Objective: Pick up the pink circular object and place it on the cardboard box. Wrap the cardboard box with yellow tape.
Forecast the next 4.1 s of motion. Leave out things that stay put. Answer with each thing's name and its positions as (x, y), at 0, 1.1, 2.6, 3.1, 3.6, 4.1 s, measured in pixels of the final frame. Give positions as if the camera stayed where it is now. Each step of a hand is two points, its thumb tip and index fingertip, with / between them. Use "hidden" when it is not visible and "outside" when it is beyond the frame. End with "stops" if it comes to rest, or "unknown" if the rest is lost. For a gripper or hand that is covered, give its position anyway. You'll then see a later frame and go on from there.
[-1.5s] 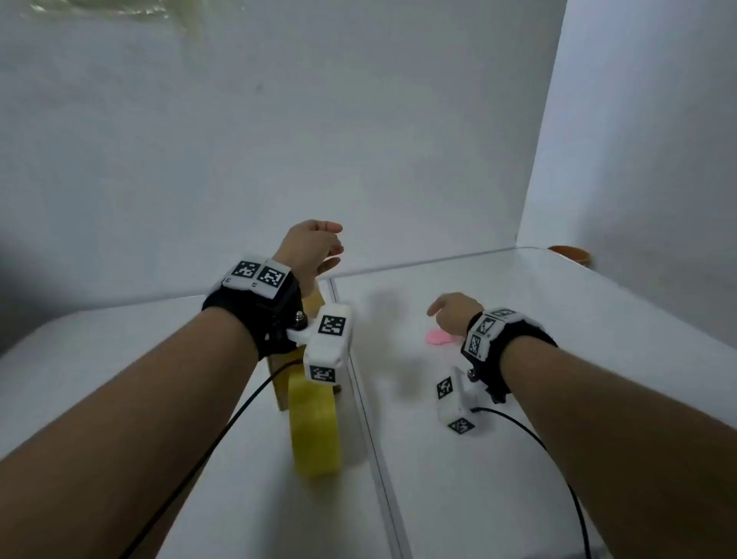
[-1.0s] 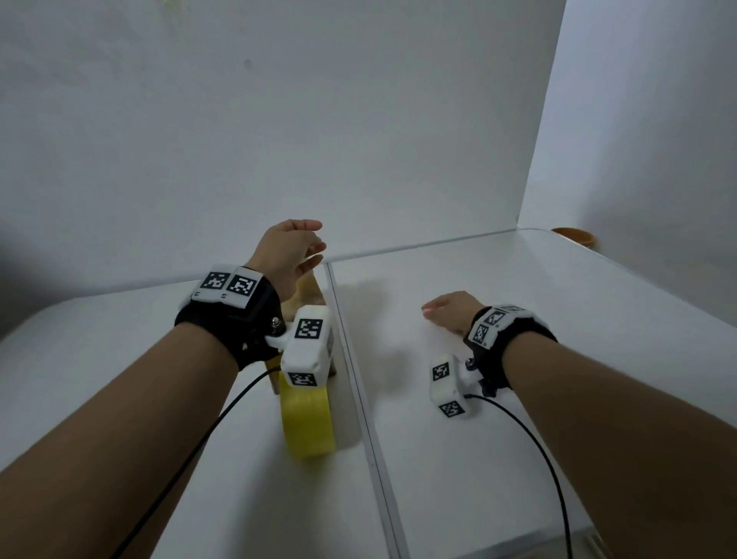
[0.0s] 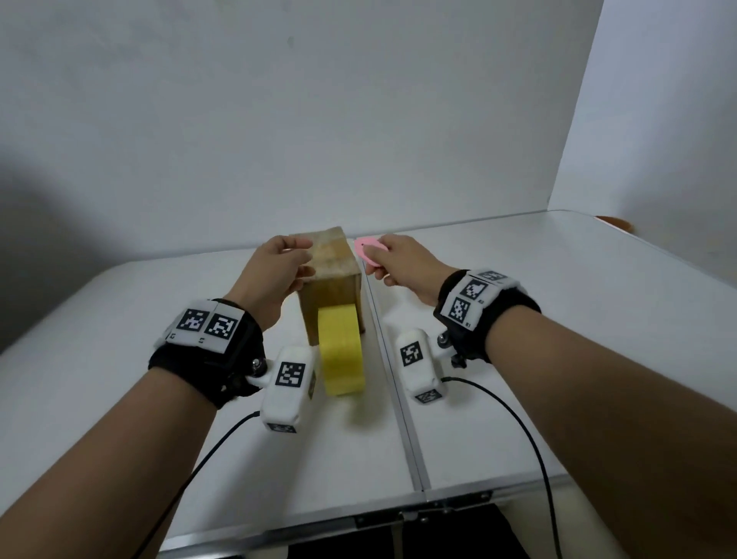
pink round cutter: (371, 250) (346, 280) (341, 296) (338, 299) (348, 297) (332, 242)
left hand: (307, 253)/(312, 244) (335, 308)/(346, 312) (344, 326)/(350, 319) (344, 326)/(352, 320) (338, 322)/(349, 319) (342, 318)/(354, 318)
right hand: (370, 249)/(364, 256) (338, 282)/(343, 287) (336, 303)/(340, 302) (327, 298)/(339, 300) (359, 304)/(364, 297) (323, 242)/(339, 250)

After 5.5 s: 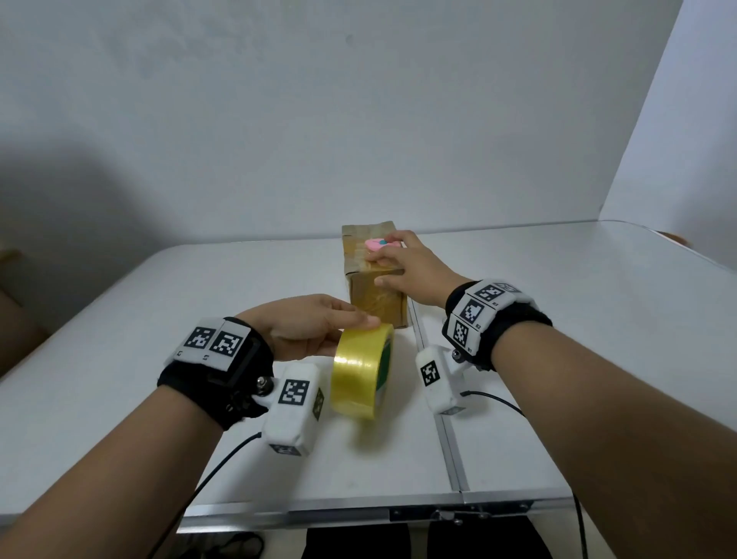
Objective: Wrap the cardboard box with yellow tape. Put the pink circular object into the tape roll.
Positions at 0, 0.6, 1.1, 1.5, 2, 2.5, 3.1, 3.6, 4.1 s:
yellow tape roll: (362, 370) (306, 307) (313, 309) (316, 310) (318, 309) (320, 311) (319, 311) (288, 300) (341, 293)
left hand: (377, 321)/(385, 330) (312, 266)/(323, 266) (338, 253)/(329, 261) (357, 263)/(336, 261) (357, 264)/(334, 259) (358, 263)/(334, 258) (357, 262)/(333, 257) (281, 254)/(283, 244) (342, 245)/(354, 221)
right hand: (376, 283)/(368, 261) (377, 294)/(360, 254) (366, 288)/(366, 252) (370, 296)/(366, 254) (355, 298)/(363, 250) (383, 305)/(369, 254) (358, 305)/(361, 251) (368, 301)/(360, 245) (394, 235)/(395, 239)

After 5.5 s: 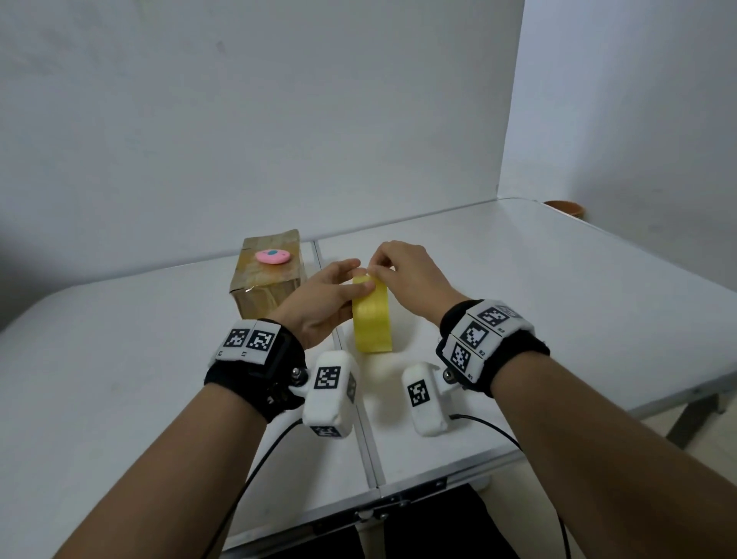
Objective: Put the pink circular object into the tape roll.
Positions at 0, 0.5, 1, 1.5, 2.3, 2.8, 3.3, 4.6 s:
yellow tape roll: (371, 313) (373, 313) (370, 316) (369, 317) (369, 313) (368, 314) (376, 319) (430, 281)
left hand: (372, 284)/(362, 262) (373, 283)/(373, 269) (365, 272)/(361, 253) (350, 261)/(345, 256) (361, 269)/(364, 261) (359, 269)/(363, 268) (362, 274)/(364, 276) (335, 247)/(348, 241)
right hand: (372, 265)/(372, 272) (368, 257)/(370, 264) (378, 265)/(368, 263) (375, 265)/(381, 242) (388, 265)/(373, 264) (379, 272)/(369, 267) (378, 270)/(372, 272) (420, 274)/(419, 257)

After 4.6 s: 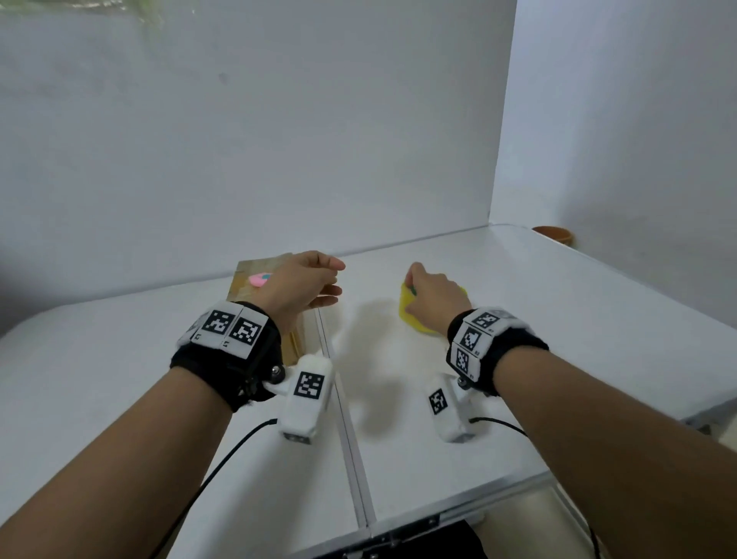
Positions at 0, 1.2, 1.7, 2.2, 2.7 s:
pink round cutter: (260, 279) (247, 279) (285, 241) (436, 271) (427, 302)
left hand: (329, 274)/(342, 268) (171, 283)/(183, 271) (226, 257)/(244, 249) (372, 258)/(386, 252) (383, 272)/(395, 266)
right hand: (414, 301)/(413, 283) (250, 282)/(272, 281) (286, 244)/(296, 233) (427, 272)/(438, 266) (424, 296)/(436, 289)

